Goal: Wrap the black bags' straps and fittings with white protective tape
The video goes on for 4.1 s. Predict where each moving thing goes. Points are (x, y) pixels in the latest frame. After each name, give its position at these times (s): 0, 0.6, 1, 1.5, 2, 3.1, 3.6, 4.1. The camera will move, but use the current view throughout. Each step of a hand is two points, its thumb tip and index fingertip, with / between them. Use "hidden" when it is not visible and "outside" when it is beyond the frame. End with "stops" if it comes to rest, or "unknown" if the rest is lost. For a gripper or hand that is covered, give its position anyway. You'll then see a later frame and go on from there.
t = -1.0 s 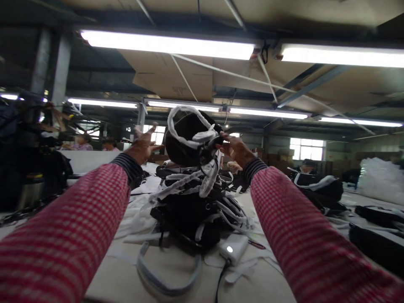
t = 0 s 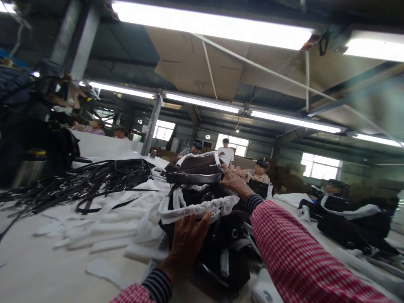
black bag with white-wrapped handles: (197, 167) (201, 169) (200, 169) (185, 170) (185, 170) hidden hidden hidden
black bag with beige lining: hidden hidden hidden (212, 191) (240, 150) outside outside outside
red thread snips: (304, 294) (304, 294) (304, 294) (304, 294) (304, 294) outside outside (284, 280)
left hand: (202, 224)/(210, 213) (200, 225)/(208, 212) (199, 230)/(208, 216) (198, 231)/(208, 217) (195, 233)/(206, 216) unknown
right hand: (223, 182)/(221, 168) (234, 160)/(233, 158) (233, 169)/(231, 165) (208, 174)/(210, 169) (292, 148)/(291, 152) outside outside (301, 297)/(282, 265)

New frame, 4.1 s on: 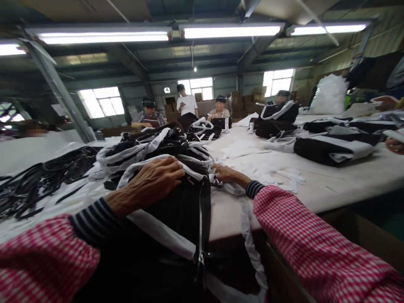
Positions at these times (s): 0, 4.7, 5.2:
black bag with beige lining: (167, 227) (111, 250) (144, 253)
right hand: (220, 180)/(212, 170) (151, 239)/(156, 231) (169, 190)/(181, 190)

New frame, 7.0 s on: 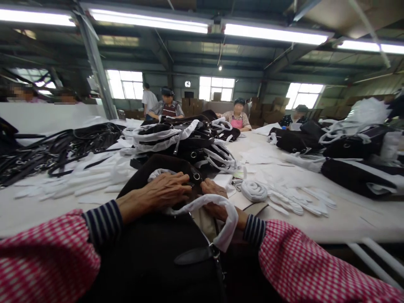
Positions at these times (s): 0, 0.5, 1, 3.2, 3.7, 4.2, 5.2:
black bag with beige lining: (170, 231) (173, 231) (173, 229) (174, 197) (170, 199) (169, 202) (167, 208)
small green tag: hidden hidden hidden hidden hidden (249, 167) (208, 196)

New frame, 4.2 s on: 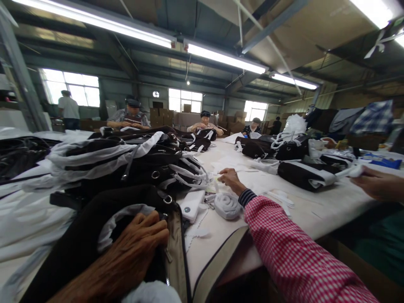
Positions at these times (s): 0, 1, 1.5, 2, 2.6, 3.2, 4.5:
black bag with beige lining: (113, 257) (107, 271) (111, 276) (108, 281) (116, 297) (122, 281) (122, 259)
small green tag: (220, 179) (174, 230) hidden hidden hidden hidden hidden
right hand: (217, 176)/(218, 175) (178, 232)/(181, 235) (167, 232)/(169, 235) (163, 240)/(170, 239) (169, 269)/(175, 261) (174, 233)/(169, 234) (203, 209)/(201, 211)

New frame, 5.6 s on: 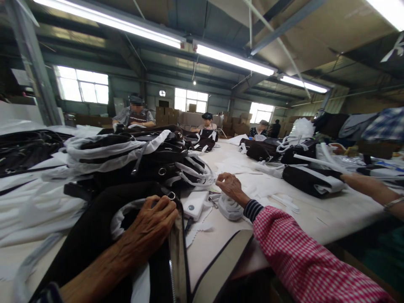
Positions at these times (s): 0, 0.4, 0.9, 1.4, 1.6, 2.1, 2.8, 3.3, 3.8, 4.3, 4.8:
black bag with beige lining: (126, 248) (124, 252) (126, 251) (125, 250) (127, 251) (124, 256) stops
white-wrapped shoulder strap with metal clasps: (230, 207) (230, 207) (230, 207) (230, 207) (230, 207) (230, 207) (232, 211) (235, 214) (237, 215) (237, 216) (241, 210)
right hand: (218, 181)/(217, 183) (235, 182)/(234, 187) (239, 185)/(237, 185) (215, 188)/(213, 186) (217, 187)/(215, 185) (225, 189)/(222, 192) (223, 203)/(221, 206) (223, 203)/(220, 205) (229, 214)/(228, 216) (227, 214)/(227, 216) (221, 209)/(218, 209)

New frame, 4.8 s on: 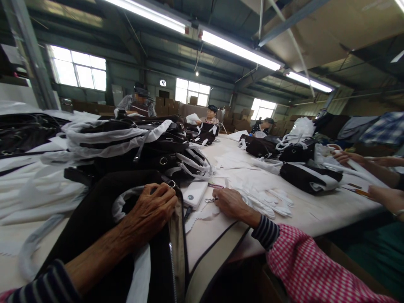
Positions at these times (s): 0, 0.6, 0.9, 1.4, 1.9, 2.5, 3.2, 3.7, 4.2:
black bag with beige lining: (126, 240) (134, 249) (141, 252) (139, 249) (139, 248) (139, 248) (134, 246) (134, 245) (134, 250)
white-wrapped shoulder strap with metal clasps: (239, 202) (220, 213) (205, 213) (206, 211) (206, 210) (206, 209) (209, 211) stops
left hand: (174, 203)/(174, 208) (169, 194)/(168, 201) (165, 196)/(167, 201) (167, 196)/(167, 200) (167, 197)/(167, 201) (169, 198)/(166, 202) (164, 204)/(168, 206) (160, 208)/(164, 210) (161, 207)/(169, 206)
right hand: (219, 200)/(216, 200) (204, 202)/(203, 204) (184, 212)/(183, 214) (182, 211)/(184, 213) (182, 210)/(184, 212) (180, 211)/(179, 212) (178, 213)/(175, 213) stops

